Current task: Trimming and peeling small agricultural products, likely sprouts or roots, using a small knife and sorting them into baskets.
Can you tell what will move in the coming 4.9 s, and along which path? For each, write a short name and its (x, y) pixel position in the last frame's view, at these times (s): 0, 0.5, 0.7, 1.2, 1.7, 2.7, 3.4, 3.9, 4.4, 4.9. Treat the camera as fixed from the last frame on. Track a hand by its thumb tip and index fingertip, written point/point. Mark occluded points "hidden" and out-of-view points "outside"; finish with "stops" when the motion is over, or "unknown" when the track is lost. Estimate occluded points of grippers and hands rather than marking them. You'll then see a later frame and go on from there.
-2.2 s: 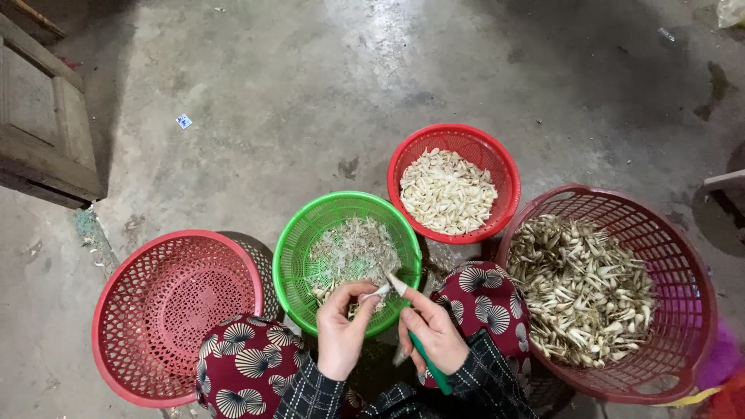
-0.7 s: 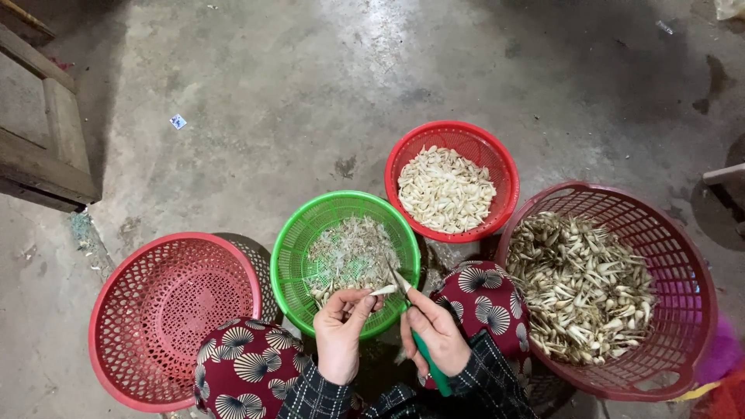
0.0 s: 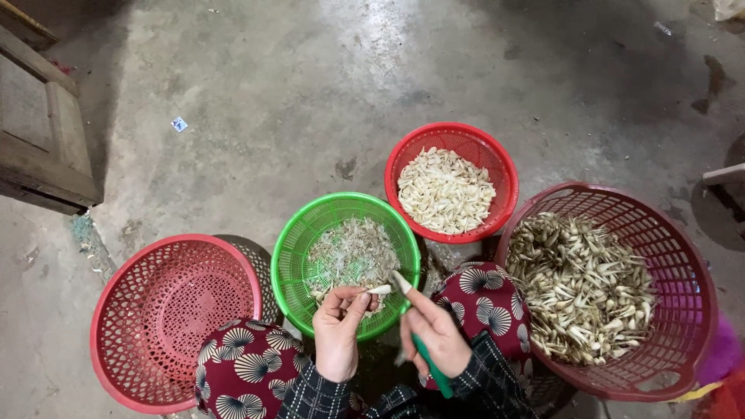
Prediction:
small green-handled knife: (416, 333) (407, 324) (408, 326) (461, 323) (489, 335) (426, 318) (414, 320) stops
small white bulb with stem: hidden hidden hidden hidden hidden (359, 271) (368, 290) (369, 291) (372, 291) (377, 288)
left hand: (365, 300)/(365, 294) (375, 301)/(376, 289) (377, 307)/(378, 292) (452, 259)/(449, 251) (448, 307)/(442, 305) (348, 266)/(350, 260) (364, 299)/(363, 284) (367, 300)/(365, 287) (369, 302)/(367, 289) (364, 296)/(366, 285)
right hand: (407, 314)/(397, 273) (399, 329)/(392, 283) (402, 332)/(390, 291) (458, 323)/(457, 282) (484, 344)/(475, 300) (405, 293)/(395, 259) (409, 309)/(387, 286) (403, 315)/(384, 288) (402, 313)/(383, 287) (402, 306)/(389, 270)

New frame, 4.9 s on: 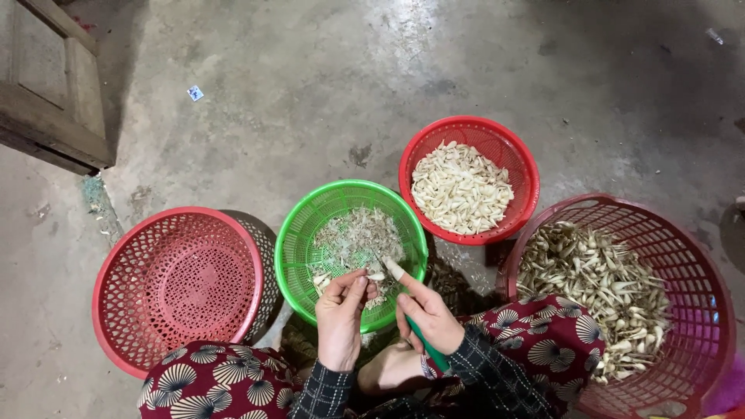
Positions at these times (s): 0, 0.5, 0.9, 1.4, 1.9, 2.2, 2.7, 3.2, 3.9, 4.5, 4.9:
small green-handled knife: (409, 314) (396, 311) (400, 311) (420, 303) (405, 311) (398, 311) (396, 311) (397, 308) (397, 304) (397, 310) (402, 307)
right hand: (399, 298)/(389, 260) (389, 310)/(394, 256) (396, 304)/(397, 258) (413, 286)/(407, 249) (396, 305)/(387, 263) (392, 309)/(387, 260) (392, 308)/(388, 259) (394, 305)/(391, 254) (392, 306)/(381, 268) (390, 309)/(391, 254) (397, 299)/(390, 258)

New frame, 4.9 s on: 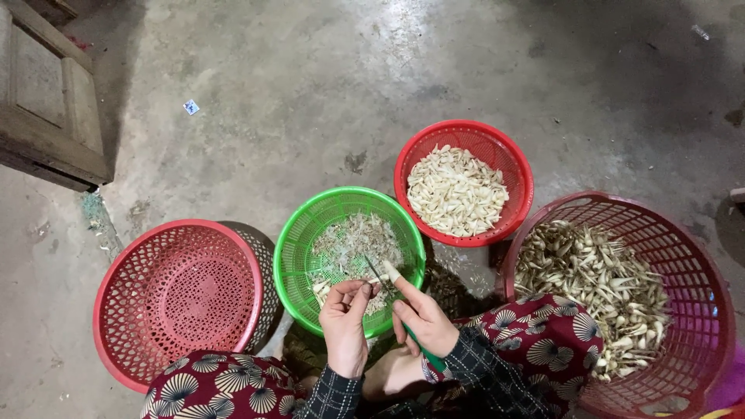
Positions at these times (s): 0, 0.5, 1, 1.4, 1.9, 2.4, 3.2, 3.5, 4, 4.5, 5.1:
small green-handled knife: (400, 314) (413, 313) (410, 311) (402, 318) (398, 313) (416, 309) (400, 319) (407, 318) (404, 320) stops
right hand: (395, 306)/(387, 265) (406, 295)/(395, 266) (404, 300)/(392, 272) (393, 306)/(387, 264) (395, 311)/(382, 272) (408, 287)/(402, 255) (394, 311)/(379, 272) (400, 304)/(383, 275) (397, 308)/(383, 272) (397, 312)/(385, 269) (392, 312)/(386, 267)

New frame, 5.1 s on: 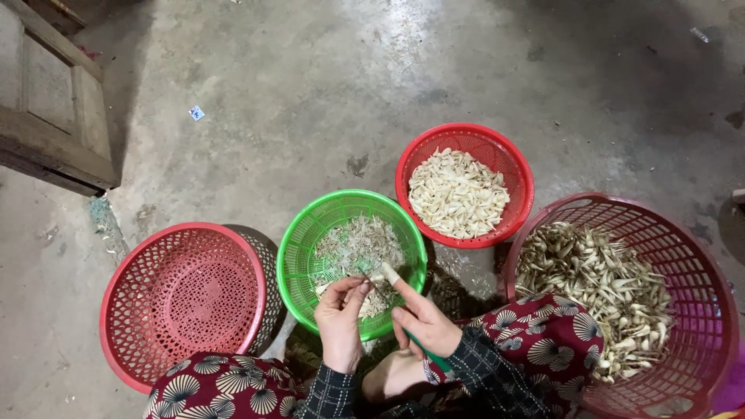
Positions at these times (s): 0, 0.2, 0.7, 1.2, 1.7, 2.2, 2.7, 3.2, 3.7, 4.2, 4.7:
small green-handled knife: (400, 321) (399, 315) (400, 315) (415, 315) (452, 315) (445, 318) (414, 345) (395, 365) (397, 365) (395, 364) (409, 354)
small white bulb with stem: hidden hidden hidden hidden hidden hidden (390, 291) (373, 318) (366, 323) stops
left hand: (365, 290)/(359, 281) (365, 292)/(359, 284) (365, 285)/(364, 275) (385, 289)/(386, 282) (373, 262)/(376, 259) (329, 294)/(328, 295) (379, 289)/(381, 285) (362, 326)/(366, 308) (358, 330)/(361, 313) (356, 332)/(358, 316) (352, 330)/(363, 312)
right hand: (393, 312)/(386, 267) (393, 310)/(384, 270) (394, 310)/(381, 283) (407, 313)/(394, 278) (452, 303)/(456, 269) (440, 305)/(444, 267) (412, 341)/(410, 291) (390, 373)/(386, 317) (391, 374)/(386, 320) (388, 370)/(382, 320) (404, 354)/(403, 307)

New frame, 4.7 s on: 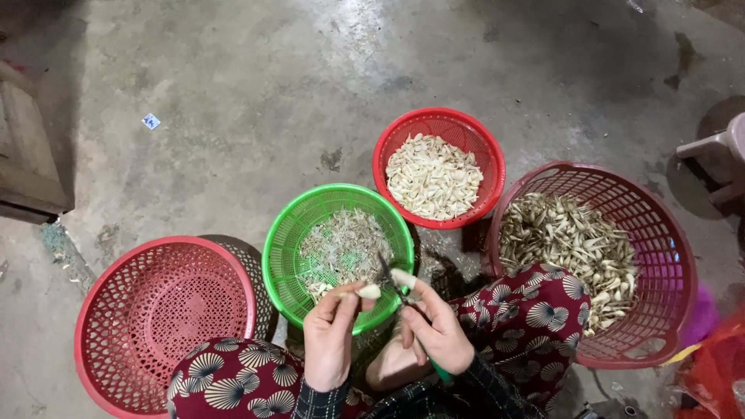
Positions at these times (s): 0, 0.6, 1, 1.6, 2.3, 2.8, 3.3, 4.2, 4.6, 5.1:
small green-handled knife: (410, 313) (396, 322) (401, 323) (418, 325) (417, 327) (407, 320) (425, 326) (416, 332) (414, 317) (403, 323)
small white bulb with stem: (368, 292) (385, 286) (388, 287) (384, 291) (387, 286) (390, 292) (386, 296) (385, 286) (385, 292) (383, 284)
left hand: (354, 300)/(362, 282) (363, 300)/(380, 276) (366, 299)/(383, 285) (365, 299)/(376, 281) (369, 302)/(367, 291) stops
right hand: (405, 314)/(398, 273) (392, 326)/(400, 264) (398, 329)/(403, 266) (411, 317)/(403, 271) (409, 314)/(397, 271) (405, 323)/(395, 274) (420, 310)/(398, 288) (411, 318)/(405, 266) (408, 316)/(394, 272) (400, 325)/(394, 270)

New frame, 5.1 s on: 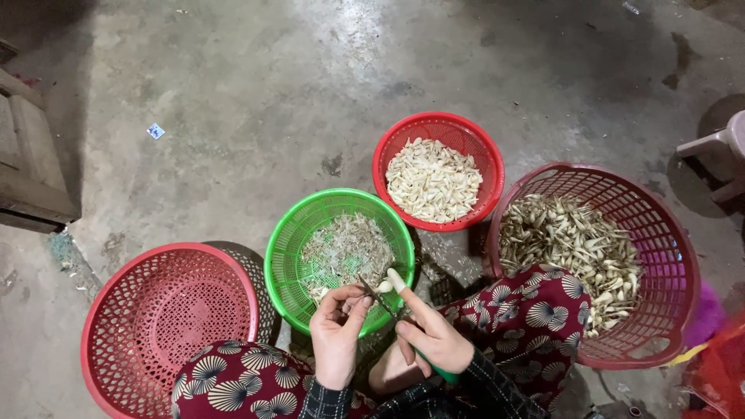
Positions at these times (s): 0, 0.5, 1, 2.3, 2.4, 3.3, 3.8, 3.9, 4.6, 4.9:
right hand: (400, 328)/(394, 272) (403, 319)/(388, 278) (401, 324)/(390, 278) (398, 321)/(382, 287) (401, 318)/(386, 281) (401, 326)/(391, 275) stops

